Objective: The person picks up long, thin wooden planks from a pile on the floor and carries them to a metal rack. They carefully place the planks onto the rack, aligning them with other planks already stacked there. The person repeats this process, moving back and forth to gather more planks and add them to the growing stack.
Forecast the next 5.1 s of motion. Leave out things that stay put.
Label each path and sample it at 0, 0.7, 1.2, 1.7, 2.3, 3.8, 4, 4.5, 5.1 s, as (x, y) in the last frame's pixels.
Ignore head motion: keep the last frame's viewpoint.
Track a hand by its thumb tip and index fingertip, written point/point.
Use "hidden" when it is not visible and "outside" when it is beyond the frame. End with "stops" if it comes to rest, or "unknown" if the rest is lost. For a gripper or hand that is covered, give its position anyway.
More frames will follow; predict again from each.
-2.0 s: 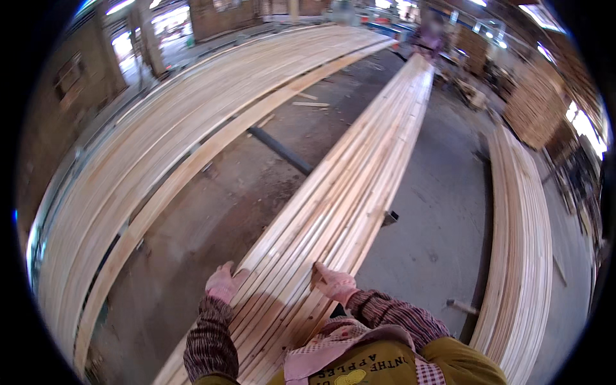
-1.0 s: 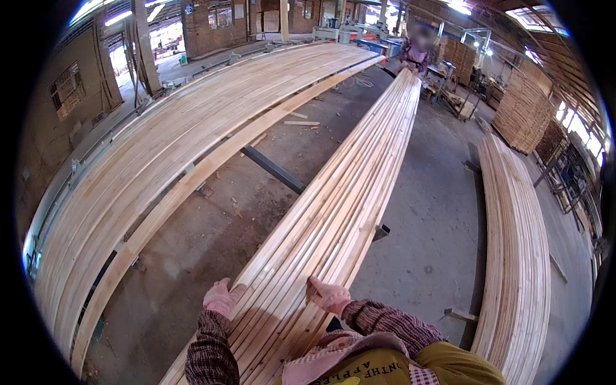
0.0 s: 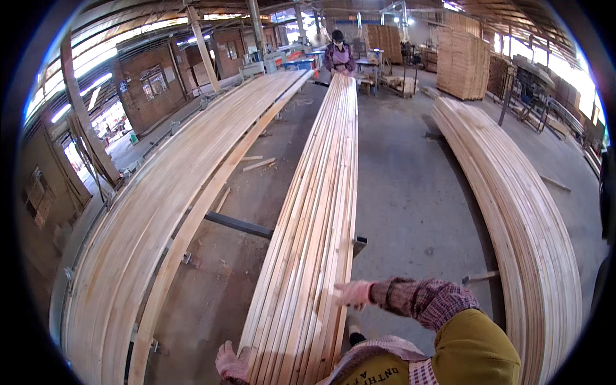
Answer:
long thin wooden plank: (212, 190) (212, 190) (212, 190) (212, 190) (212, 190) (272, 228) (270, 229) (271, 226) (277, 217)
left hand: (249, 348)/(228, 341) (250, 341)/(229, 331) (255, 343)/(234, 330) (255, 342)/(233, 330) (199, 342)/(173, 331) (232, 346)/(229, 348) (233, 346)/(230, 348) (231, 337)/(228, 345) (241, 317)/(234, 329)
right hand: (336, 303)/(336, 285) (324, 341)/(318, 318) (325, 341)/(318, 319) (325, 341)/(320, 319) (328, 339)/(321, 319) (324, 341)/(319, 318) (322, 340)/(319, 318) (323, 338)/(316, 319) (320, 338)/(314, 320)

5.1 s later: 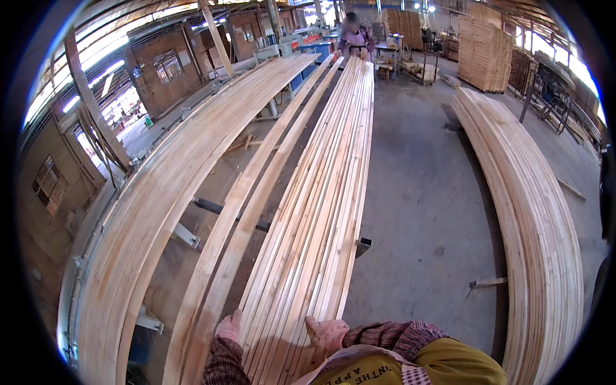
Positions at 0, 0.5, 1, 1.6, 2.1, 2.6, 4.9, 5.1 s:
long thin wooden plank: (254, 209) (263, 203) (270, 195) (285, 198) hidden hidden hidden hidden
long thin wooden plank: (235, 200) (235, 200) (235, 200) (253, 194) (262, 191) (273, 196) hidden hidden
left hand: (239, 310)/(233, 320) (225, 330)/(203, 320) (222, 318)/(218, 321) (208, 315)/(191, 297) (215, 324)/(208, 315) (223, 317)/(220, 308) unknown
right hand: (316, 338)/(312, 318) (315, 343)/(311, 325) (309, 327)/(309, 321) (317, 330)/(315, 324) (322, 323)/(325, 334) (310, 319)/(322, 324) unknown

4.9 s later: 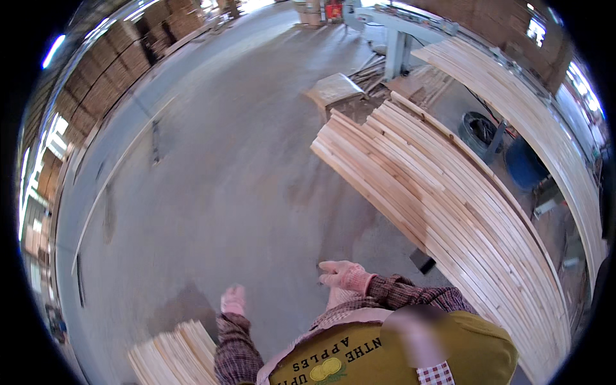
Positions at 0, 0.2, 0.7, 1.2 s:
left hand: (243, 294)/(239, 288) (228, 235)/(227, 232) (291, 138)/(291, 142) (348, 92)/(348, 96)
right hand: (321, 279)/(324, 267) (312, 230)/(316, 227) (324, 125)/(324, 128) (338, 106)/(335, 110)

